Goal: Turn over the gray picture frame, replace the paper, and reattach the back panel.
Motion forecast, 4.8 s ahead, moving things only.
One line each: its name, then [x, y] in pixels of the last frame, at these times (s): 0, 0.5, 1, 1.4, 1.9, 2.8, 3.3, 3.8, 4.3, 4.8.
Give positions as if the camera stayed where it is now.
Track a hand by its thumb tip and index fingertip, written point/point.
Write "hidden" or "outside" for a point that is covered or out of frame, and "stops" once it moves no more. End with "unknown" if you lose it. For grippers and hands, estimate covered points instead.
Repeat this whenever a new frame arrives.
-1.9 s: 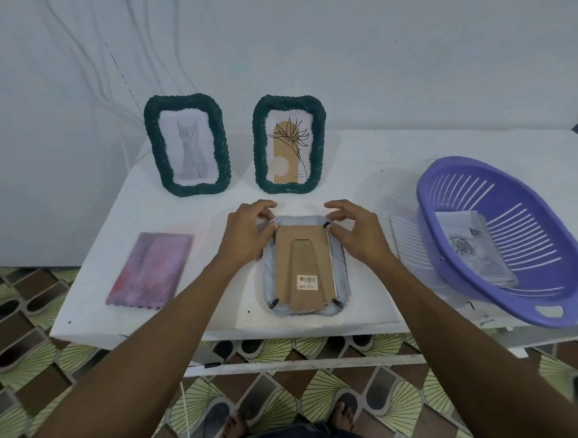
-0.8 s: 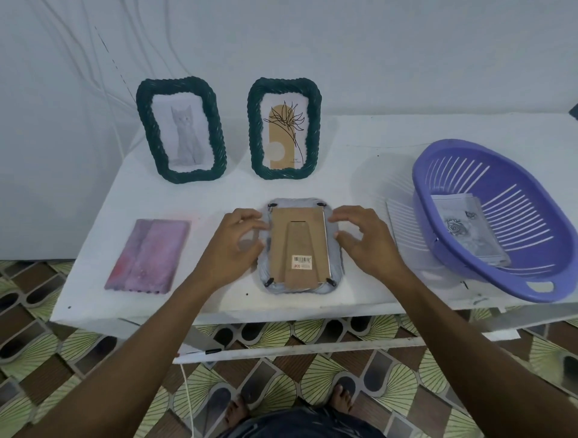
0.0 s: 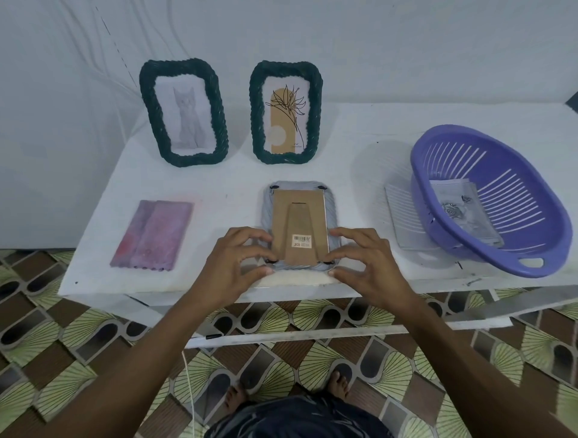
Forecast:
brown cardboard back panel: [299, 226] [299, 226] [302, 223] [298, 214] [226, 226] [220, 230] stops
blank white paper sheet: hidden hidden hidden hidden [297, 224] [298, 223] [284, 220] [325, 190] [404, 199] [421, 215]
purple plastic basket: [490, 200] [490, 200] [490, 200] [490, 200] [490, 200] [490, 200] [490, 200] [490, 200] [505, 194] [510, 191]
left hand: [276, 268]/[278, 256] [279, 248]/[280, 230] [313, 233]/[300, 207] [310, 224]/[294, 195] [241, 233]/[224, 209] [289, 227]/[269, 203] [273, 222]/[266, 193] [306, 193]/[321, 176] [387, 198]/[392, 172] [407, 219]/[403, 193]
right hand: [329, 272]/[323, 257] [336, 262]/[326, 246] [335, 216]/[325, 206] [328, 218]/[324, 206] [321, 224]/[319, 214] [321, 226]/[319, 211] [323, 223]/[321, 207] [385, 184]/[384, 165] [454, 169]/[446, 156] [471, 161]/[463, 149]

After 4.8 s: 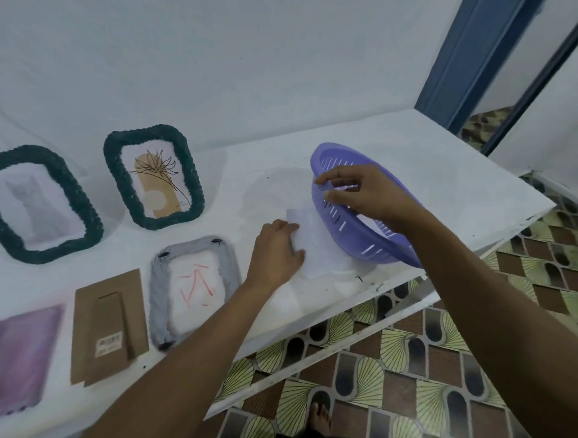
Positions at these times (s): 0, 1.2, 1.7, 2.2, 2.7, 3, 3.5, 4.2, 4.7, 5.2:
blank white paper sheet: [314, 242] [304, 250] stops
paper with rose drawing: hidden [346, 235] [345, 229] [281, 184] [187, 280] [190, 289] stops
purple plastic basket: [370, 206] [361, 217] stops
left hand: [304, 249]/[295, 224] [306, 209]/[296, 189] [307, 209]/[296, 189] [258, 189]/[239, 161] [166, 279]/[166, 262] [172, 296]/[167, 273] [170, 299]/[165, 272] [170, 296]/[162, 271] [123, 324]/[88, 312] [108, 320]/[75, 301]
right hand: [328, 190]/[318, 181] [324, 232]/[324, 206] [334, 219]/[331, 198] [289, 171]/[287, 145] [211, 262]/[207, 253] [209, 281]/[209, 265] [212, 282]/[214, 264] [211, 282]/[214, 262] [212, 279]/[212, 260] [212, 273]/[208, 252]

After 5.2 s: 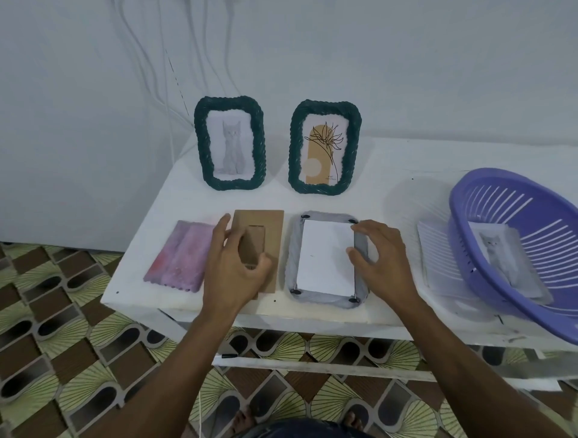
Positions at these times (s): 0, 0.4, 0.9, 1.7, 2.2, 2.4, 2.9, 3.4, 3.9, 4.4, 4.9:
brown cardboard back panel: [256, 249] [321, 243] [329, 255] [326, 261] [326, 261] [326, 261] [328, 254] stops
left hand: [264, 251]/[244, 227] [328, 246]/[315, 221] [309, 246]/[311, 227] [309, 252]/[307, 237] [312, 252]/[307, 235] [313, 252]/[307, 236] [306, 225]/[305, 217] [307, 218]/[309, 210] [305, 219]/[309, 213] [294, 265]/[303, 250] [309, 290]/[309, 268]
right hand: [351, 248]/[351, 228] [342, 229]/[340, 218] [351, 237]/[349, 228] [347, 245]/[345, 238] [344, 246]/[344, 238] [344, 245]/[343, 237] [349, 229]/[347, 220] [347, 226]/[347, 214] [347, 225]/[345, 215] [366, 268]/[359, 251] [357, 294]/[350, 271]

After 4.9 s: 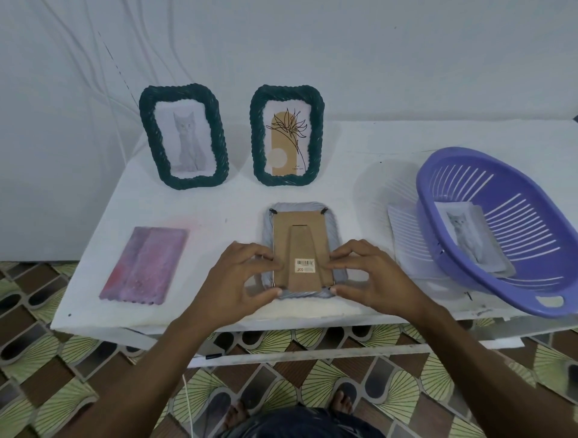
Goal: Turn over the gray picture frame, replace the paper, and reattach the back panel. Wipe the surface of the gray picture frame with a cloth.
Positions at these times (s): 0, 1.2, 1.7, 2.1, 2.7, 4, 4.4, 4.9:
gray picture frame: [302, 250] [295, 238] [258, 224] [245, 232] [291, 251] stops
brown cardboard back panel: [302, 250] [291, 234] [255, 227] hidden hidden hidden hidden hidden
paper with rose drawing: hidden hidden hidden [247, 230] [293, 247] stops
pink cloth: [145, 265] [145, 265] [145, 265] [145, 265] [145, 265] [258, 222] [266, 252] [274, 226]
left hand: [282, 290]/[281, 266] [345, 264]/[334, 232] [281, 227]/[278, 200] [211, 243]/[215, 212] [263, 262]/[259, 240] [260, 227]/[265, 207] [268, 266]/[280, 251] [281, 238]/[288, 224]
right hand: [331, 288]/[324, 264] [355, 244]/[353, 226] [331, 240]/[328, 223] [287, 236]/[282, 217] [320, 243]/[319, 227] [322, 243]/[320, 230] stops

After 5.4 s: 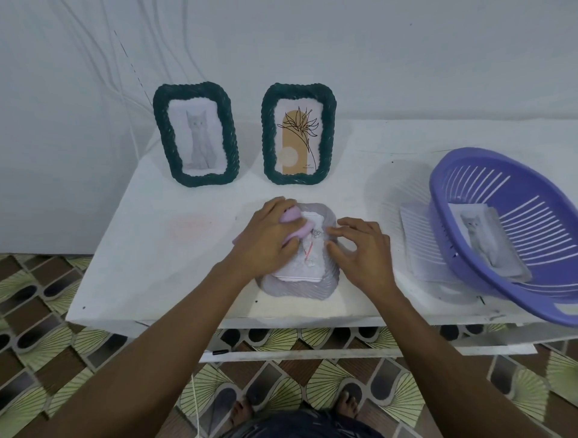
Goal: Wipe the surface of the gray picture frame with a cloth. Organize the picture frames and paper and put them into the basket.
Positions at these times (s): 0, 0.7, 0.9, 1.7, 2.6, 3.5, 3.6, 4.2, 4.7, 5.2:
gray picture frame: [301, 250] [301, 250] [301, 250] [301, 250] [301, 250] [301, 250] [304, 250] [360, 178] [398, 138] [393, 135]
paper with rose drawing: [303, 248] [303, 248] [303, 248] [303, 248] [303, 248] [301, 247] [304, 246] [360, 178] [397, 140] [394, 137]
pink cloth: [289, 226] [299, 233] [295, 261] [264, 254] [151, 258] stops
left hand: [295, 238]/[300, 222] [304, 243]/[317, 237] [295, 271]/[313, 267] [268, 262]/[287, 256] [195, 269]/[180, 237] [281, 252]/[276, 222] [279, 250]/[277, 222] [325, 184]/[347, 154] [372, 148]/[401, 115] [375, 137]/[397, 111]
right hand: [328, 242]/[327, 230] [332, 240]/[327, 228] [332, 240]/[327, 229] [331, 240]/[328, 230] [333, 241]/[331, 229] [326, 245]/[327, 228] [329, 242]/[331, 225] [400, 163]/[403, 132] [437, 137]/[437, 119] [428, 132]/[427, 116]

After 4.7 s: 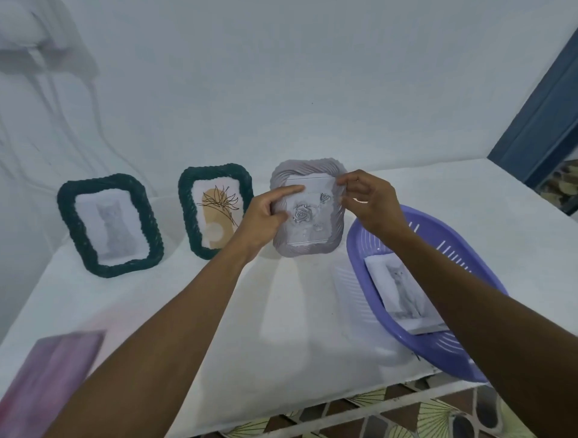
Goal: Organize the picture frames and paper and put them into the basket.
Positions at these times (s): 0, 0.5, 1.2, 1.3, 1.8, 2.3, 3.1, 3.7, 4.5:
blank white paper sheet: [355, 309] [355, 309] [355, 309] [355, 309] [372, 298] [369, 297] [290, 289] [280, 299] hidden
purple plastic basket: [426, 289] [426, 289] [426, 289] [431, 288] [474, 294] [487, 299] [448, 313] stops
stack of white papers: hidden hidden hidden hidden [371, 300] [369, 299] [297, 289] [282, 302] [304, 280]
left hand: [287, 218]/[304, 188] [293, 204]/[306, 181] [332, 285]/[326, 253] [351, 294]/[334, 251] [359, 304]/[345, 248] [353, 299]/[344, 246] [273, 301]/[289, 274] [285, 306]/[279, 269] [298, 279]/[299, 251]
right hand: [344, 202]/[339, 187] [339, 195]/[334, 182] [346, 252]/[341, 235] [346, 261]/[340, 242] [385, 258]/[380, 241] [392, 260]/[387, 242] [329, 273]/[327, 260] [298, 305]/[307, 278] [323, 282]/[316, 260]

